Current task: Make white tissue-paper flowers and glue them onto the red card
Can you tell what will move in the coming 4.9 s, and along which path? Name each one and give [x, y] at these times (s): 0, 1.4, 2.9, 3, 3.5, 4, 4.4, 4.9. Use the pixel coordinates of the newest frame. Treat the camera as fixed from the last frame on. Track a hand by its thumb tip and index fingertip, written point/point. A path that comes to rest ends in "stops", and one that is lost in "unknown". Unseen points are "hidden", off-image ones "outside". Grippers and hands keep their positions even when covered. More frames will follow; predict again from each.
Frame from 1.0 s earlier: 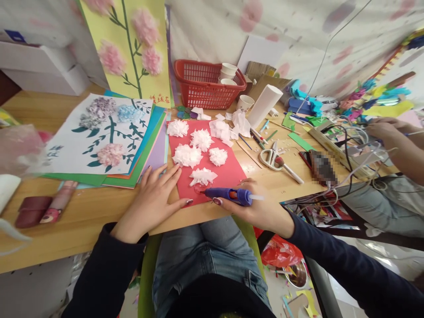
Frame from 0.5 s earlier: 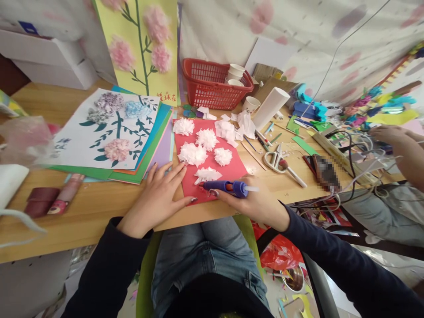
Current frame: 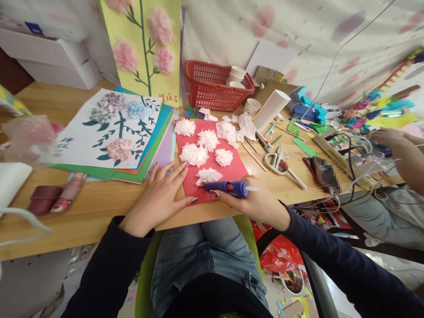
blue hot glue gun: [231, 188] [238, 196] [245, 191] [241, 188] [239, 183] [238, 185] [237, 185] [245, 189]
right hand: [215, 190]/[232, 202] [220, 200]/[240, 214] [229, 193]/[245, 207] [226, 190]/[240, 203] [222, 187]/[220, 190] [224, 189]/[225, 195] [223, 188]/[231, 200] [229, 191]/[236, 203]

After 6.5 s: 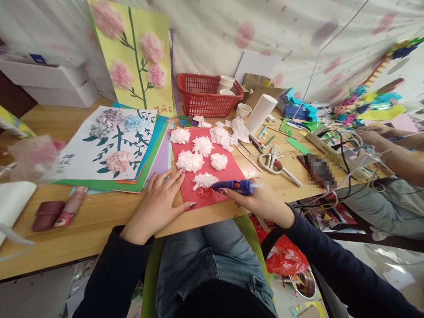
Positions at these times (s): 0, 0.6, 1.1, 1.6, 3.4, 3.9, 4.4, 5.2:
blue hot glue gun: [237, 186] [240, 189] [247, 184] [249, 192] [310, 164] stops
wooden craft stick: [248, 158] [248, 158] [248, 158] [248, 158] [248, 158] [248, 158] [248, 158] [244, 147]
left hand: [191, 199]/[187, 175] [191, 199]/[186, 174] [190, 200]/[186, 175] [192, 200]/[186, 175] [187, 197]/[186, 175] [187, 198]/[186, 175] [185, 190]/[184, 171] [240, 129]/[239, 132]
right hand: [224, 191]/[225, 197] [225, 193]/[238, 206] [232, 189]/[247, 205] [234, 194]/[255, 209] unknown

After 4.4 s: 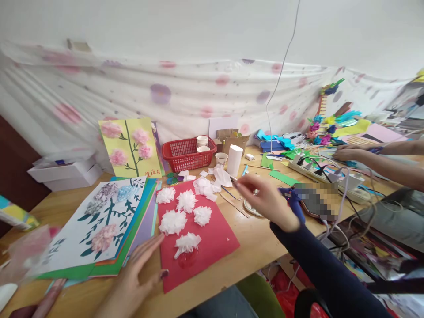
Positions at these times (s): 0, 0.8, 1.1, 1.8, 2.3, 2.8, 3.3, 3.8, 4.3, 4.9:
wooden craft stick: [234, 206] [224, 193] [232, 188] [215, 251] [204, 249] [204, 243] [198, 245] [215, 233] [203, 236] [199, 240]
small white tissue piece: hidden [217, 177] [197, 183] [175, 255] [176, 250] [177, 244] [176, 242] [176, 242] [178, 251] [176, 253]
left hand: [162, 261]/[164, 235] [216, 178]/[216, 180] [198, 184]/[195, 183] [179, 250]/[177, 251] [173, 247]/[178, 244] [175, 238]/[178, 232] [177, 240]/[176, 236] [174, 242]/[178, 237] [174, 250]/[184, 248] [178, 250]/[187, 247]

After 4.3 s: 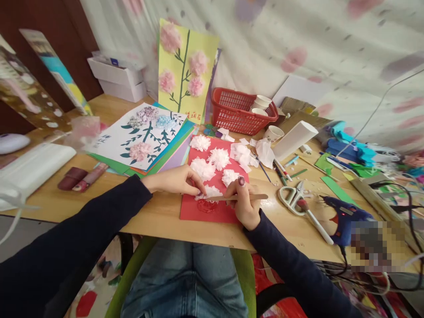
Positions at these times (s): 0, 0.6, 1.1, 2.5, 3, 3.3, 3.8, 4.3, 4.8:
wooden craft stick: [235, 198] [229, 199] [230, 197] [269, 187] [279, 180] [279, 180] [280, 180] [275, 179] [274, 179]
left hand: [197, 194]/[206, 197] [200, 195]/[208, 197] [198, 193]/[209, 194] [204, 178]/[205, 176] [242, 145]/[245, 144] [242, 146]/[251, 143] [243, 143]/[244, 145] [245, 139]/[242, 141] [240, 145]/[240, 144]
right hand: [238, 178]/[224, 201] [228, 182]/[217, 202] [231, 177]/[221, 200] [279, 168]/[257, 190] [293, 166]/[275, 178] [289, 166]/[273, 178] [290, 165]/[273, 178] [285, 165]/[271, 178] [281, 166]/[269, 178]

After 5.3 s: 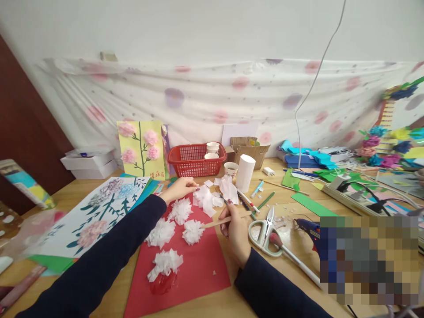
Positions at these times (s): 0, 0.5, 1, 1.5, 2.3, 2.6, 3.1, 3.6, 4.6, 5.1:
wooden craft stick: [227, 220] [226, 221] [225, 219] [222, 221] [207, 269] [196, 268] [192, 270] [184, 250] [209, 238] [191, 259]
small white tissue piece: hidden [192, 187] [194, 188] [183, 188] [170, 272] [168, 273] [166, 267] hidden hidden hidden
small white tissue piece: hidden hidden hidden hidden hidden hidden hidden hidden [189, 184] [153, 244]
left hand: [200, 188]/[197, 191] [192, 188]/[196, 184] [195, 191]/[194, 190] [183, 188]/[180, 183] [170, 271]/[167, 268] [175, 266]/[170, 266] [157, 232]/[165, 229] [155, 229]/[162, 233] [185, 183]/[189, 174] [147, 243]/[154, 237]
right hand: [227, 204]/[222, 220] [227, 204]/[221, 221] [225, 204]/[220, 221] [224, 203]/[219, 221] [204, 242]/[201, 272] [186, 253]/[188, 275] [178, 260]/[186, 278] [170, 242]/[178, 260] [204, 220]/[197, 247] [180, 246]/[184, 270]

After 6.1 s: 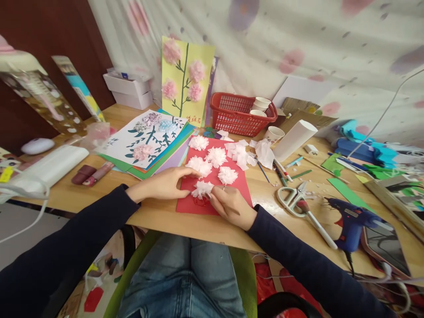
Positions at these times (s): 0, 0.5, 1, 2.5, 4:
wooden craft stick: [217, 200] [221, 175] [256, 182] [272, 183] [274, 179]
left hand: [187, 190]/[203, 178] [179, 191]/[204, 180] [194, 163]/[207, 162] [244, 159]/[246, 161] [230, 153]/[235, 152]
right hand: [209, 194]/[214, 206] [207, 170]/[211, 187] [260, 166]/[244, 183] [275, 167]/[258, 183] [278, 163]/[262, 181]

